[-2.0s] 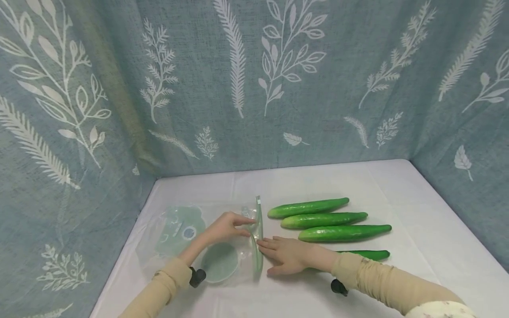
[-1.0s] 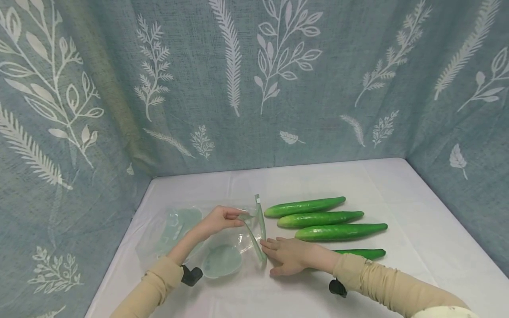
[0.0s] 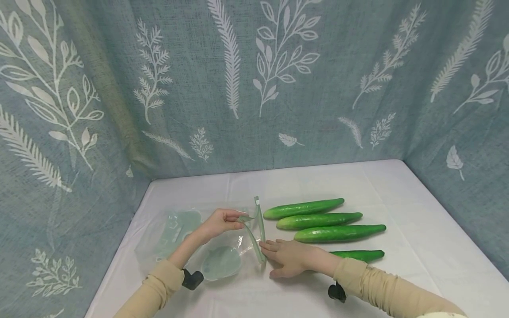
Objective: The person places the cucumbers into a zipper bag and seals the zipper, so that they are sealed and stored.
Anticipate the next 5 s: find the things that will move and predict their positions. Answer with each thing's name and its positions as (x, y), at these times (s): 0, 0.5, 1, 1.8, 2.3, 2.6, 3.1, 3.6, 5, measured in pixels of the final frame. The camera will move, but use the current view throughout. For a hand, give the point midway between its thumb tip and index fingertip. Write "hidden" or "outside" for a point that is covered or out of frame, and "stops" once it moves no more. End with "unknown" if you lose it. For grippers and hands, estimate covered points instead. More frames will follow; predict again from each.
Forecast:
right hand: (254, 258) (255, 252) (273, 231) (318, 238) (342, 246) (352, 248) (358, 253) (357, 252) (354, 247)

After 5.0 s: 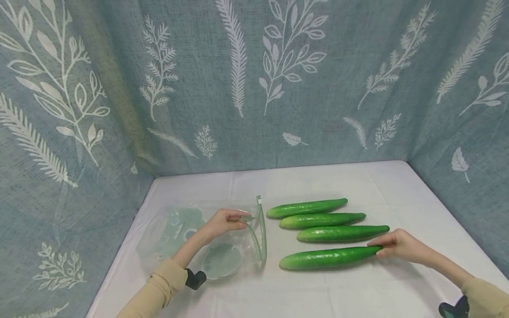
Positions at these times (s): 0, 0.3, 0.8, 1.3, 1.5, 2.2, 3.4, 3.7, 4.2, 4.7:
green cucumber: (330, 258) (330, 255) (329, 251) (324, 241) (321, 238) (311, 240) (276, 252) (269, 253) (258, 253) (247, 254)
right hand: (357, 248) (358, 245) (357, 240) (353, 236) (351, 234) (339, 236) (304, 242) (298, 243) (286, 243) (274, 244)

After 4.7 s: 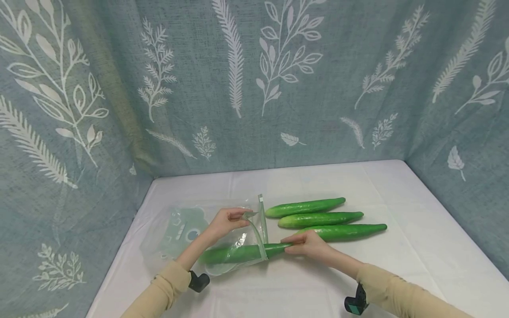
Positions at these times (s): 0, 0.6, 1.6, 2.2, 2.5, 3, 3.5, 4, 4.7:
green cucumber: (246, 254) (231, 254) (219, 255) stops
right hand: (273, 244) (259, 245) (252, 249) (254, 247) (256, 246) (258, 245) (263, 241) (276, 239) (302, 235)

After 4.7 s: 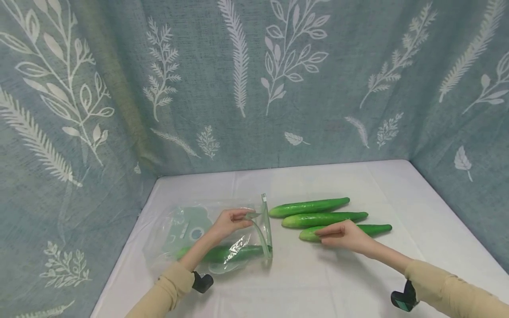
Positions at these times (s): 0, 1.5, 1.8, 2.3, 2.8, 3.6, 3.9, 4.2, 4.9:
right hand: (307, 235) (369, 210) (371, 215) (367, 223) (368, 226) (368, 227) (368, 227) (370, 226) (372, 225)

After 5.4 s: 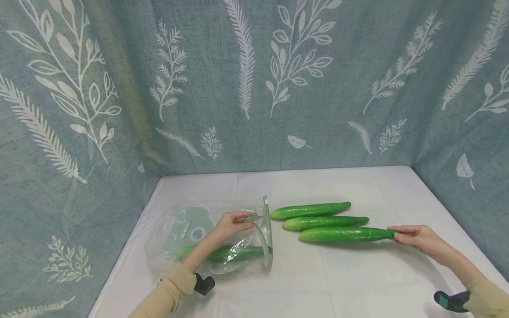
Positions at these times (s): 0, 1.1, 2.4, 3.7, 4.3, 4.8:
green cucumber: (347, 234) (336, 227) (321, 227) (294, 232) (282, 233) (272, 235)
right hand: (376, 232) (370, 225) (347, 223) (323, 225) (310, 225) (303, 228)

